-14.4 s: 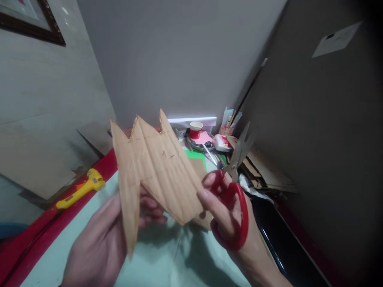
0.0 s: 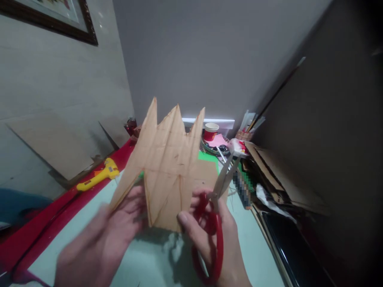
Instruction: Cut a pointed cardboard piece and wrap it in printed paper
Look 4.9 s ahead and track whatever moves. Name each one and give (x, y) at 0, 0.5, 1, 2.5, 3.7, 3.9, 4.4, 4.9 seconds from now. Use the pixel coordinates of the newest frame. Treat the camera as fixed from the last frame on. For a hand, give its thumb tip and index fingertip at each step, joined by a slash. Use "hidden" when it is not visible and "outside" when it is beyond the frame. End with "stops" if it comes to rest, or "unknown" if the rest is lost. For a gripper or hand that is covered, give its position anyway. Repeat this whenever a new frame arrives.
pointed cardboard piece: (168, 163) (120, 150) (116, 152) (122, 153) (116, 158) (116, 158) (112, 157) (117, 162)
red-handled scissors: (213, 207) (182, 223) (166, 236) (169, 242) (165, 229) (166, 231) (162, 226) (165, 224)
left hand: (119, 188)/(148, 187) (144, 192)/(142, 193) (142, 188)/(139, 189) (145, 194)/(145, 189) (145, 197)/(148, 193) (150, 202)/(150, 197) (144, 195)/(149, 201) (147, 199)/(150, 195)
right hand: (179, 209)/(189, 196) (158, 234)/(167, 221) (146, 260)/(150, 240) (155, 250)/(157, 244) (148, 244)/(154, 240) (144, 252)/(160, 247) (149, 225)/(157, 238) (142, 241)/(158, 234)

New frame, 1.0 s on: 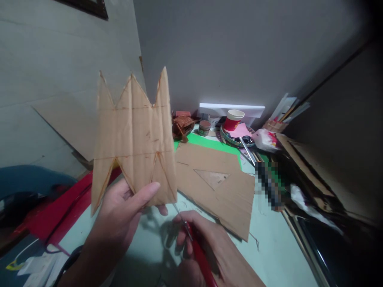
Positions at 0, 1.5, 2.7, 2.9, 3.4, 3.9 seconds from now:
pointed cardboard piece: (134, 137) (141, 139) (134, 144) (134, 144) (130, 143) (135, 149)
red-handled scissors: (191, 235) (194, 242) (187, 226) (190, 229) (183, 222) (186, 220)
left hand: (164, 181)/(160, 181) (167, 188)/(165, 181) (167, 190)/(169, 185) (173, 197)/(172, 190) (166, 189)/(173, 196) (168, 193)/(171, 188)
right hand: (173, 262)/(172, 236) (179, 249)/(179, 241) (170, 241)/(176, 236) (167, 249)/(183, 245) (171, 219)/(178, 233) (163, 235)/(179, 228)

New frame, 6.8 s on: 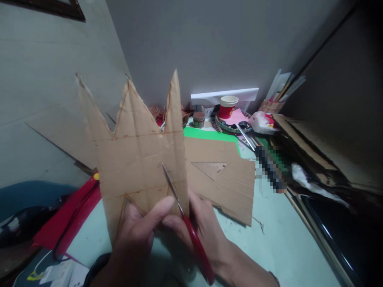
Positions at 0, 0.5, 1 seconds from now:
pointed cardboard piece: hidden (142, 162) (88, 153)
right hand: (163, 214)/(172, 208) (163, 228)/(164, 203) (167, 247)/(178, 220)

